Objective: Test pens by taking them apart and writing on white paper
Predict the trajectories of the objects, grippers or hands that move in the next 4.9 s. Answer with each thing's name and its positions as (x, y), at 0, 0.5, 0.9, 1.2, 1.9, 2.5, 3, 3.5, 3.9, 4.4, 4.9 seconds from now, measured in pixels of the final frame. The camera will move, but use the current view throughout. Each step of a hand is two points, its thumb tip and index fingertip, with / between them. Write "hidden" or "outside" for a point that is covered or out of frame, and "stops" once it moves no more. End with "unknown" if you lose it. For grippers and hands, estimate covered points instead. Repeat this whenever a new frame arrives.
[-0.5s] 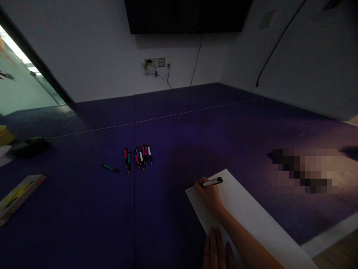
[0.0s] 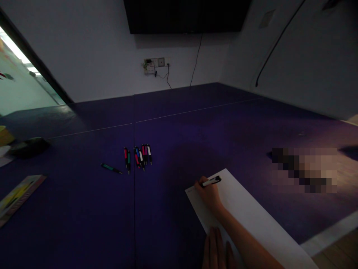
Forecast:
white pen with black grip: (209, 182) (212, 182) (211, 181) (210, 182) (211, 181) (212, 181) (211, 181) (211, 181) (211, 182) (218, 179) (212, 190)
left hand: (226, 260)/(228, 245) (225, 257)/(228, 244) (226, 258)/(228, 244) (225, 258)/(228, 245) (224, 259)/(228, 245) (225, 260)/(228, 245) (225, 257)/(228, 244) (225, 258)/(227, 244) (224, 257)/(227, 245) (224, 257)/(227, 244) (220, 244)/(222, 239)
right hand: (197, 182)/(201, 189) (197, 181)/(201, 188) (197, 181)/(201, 188) (198, 181)/(202, 188) (198, 181)/(202, 188) (198, 180)/(203, 187) (198, 180)/(203, 188) (198, 181)/(203, 188) (199, 181)/(203, 188) (199, 177)/(206, 186) (213, 184)/(205, 183)

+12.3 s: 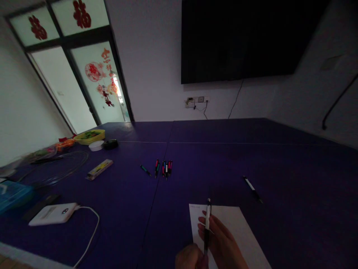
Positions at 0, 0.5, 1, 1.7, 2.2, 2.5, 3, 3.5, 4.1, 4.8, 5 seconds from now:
white pen barrel with black clicker: (208, 220) (194, 236) (186, 223) (183, 218) (172, 214) (176, 215) (196, 223) (200, 221) (200, 220) (200, 217) (200, 217)
white sheet of paper: (227, 239) (227, 239) (227, 239) (227, 239) (221, 252) (220, 255) (219, 260) stops
left hand: (207, 255)/outside (194, 228)/(199, 228) (185, 211)/(183, 211) (181, 205)/(181, 205) (171, 206)/(176, 205) (176, 209)/(180, 207) (197, 217)/(201, 218) (203, 215)/(205, 216) (201, 213)/(204, 215) stops
right hand: (209, 219)/(202, 215) (196, 237)/(187, 248) (195, 255)/outside (194, 252)/outside outside unknown

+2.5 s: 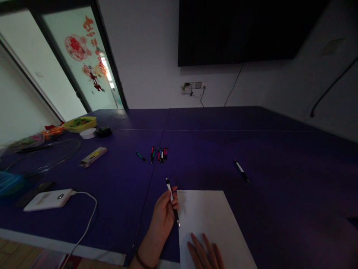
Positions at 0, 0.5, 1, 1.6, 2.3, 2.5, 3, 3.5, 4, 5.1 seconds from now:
white pen barrel with black clicker: (171, 196) (190, 202) (194, 200) (194, 199) (194, 196) (194, 196) (193, 197) (193, 195) (194, 196) (184, 182)
left hand: (172, 191)/(175, 189) (191, 196)/(194, 198) (196, 195)/(198, 196) (194, 194)/(197, 195) (196, 192)/(196, 194) (196, 193)/(195, 194) (196, 193)/(195, 192) (196, 192)/(195, 192) (196, 191)/(196, 192) (187, 178)/(185, 181)

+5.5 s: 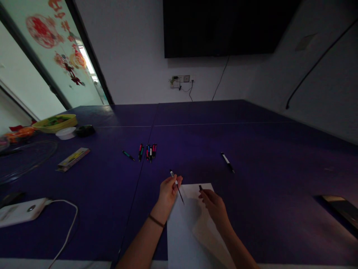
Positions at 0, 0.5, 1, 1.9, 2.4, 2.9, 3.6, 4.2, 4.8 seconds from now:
white pen barrel with black clicker: (175, 179) (177, 179) (179, 180) (180, 178) (184, 179) (184, 178) (185, 181) (182, 179) (188, 178)
thin pen ink refill: (180, 192) (182, 193) (183, 192) (196, 197) (194, 199) (193, 197) (195, 201) (200, 203) (205, 206)
left hand: (177, 175)/(175, 178) (179, 176)/(178, 178) (182, 176)/(179, 179) (179, 175)/(178, 175) (183, 174)/(185, 176) (186, 176)/(186, 178) (184, 176)/(185, 178) (182, 179)/(184, 176) (190, 176)/(192, 182)
right hand: (199, 192)/(198, 194) (203, 184)/(203, 182) (186, 198)/(185, 210) (201, 212)/(203, 225) (198, 212)/(200, 226) (197, 209)/(200, 224) (200, 216)/(203, 231) (204, 217)/(206, 230) (209, 219)/(211, 233)

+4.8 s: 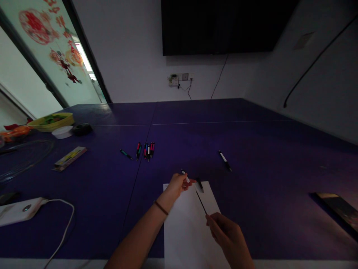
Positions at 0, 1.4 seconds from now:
white pen barrel with black clicker: (186, 176) (195, 162)
thin pen ink refill: (202, 204) (214, 206)
left hand: (187, 175)/(189, 180) (198, 164)/(198, 169)
right hand: (205, 217)/(207, 230) (218, 220)/(218, 232)

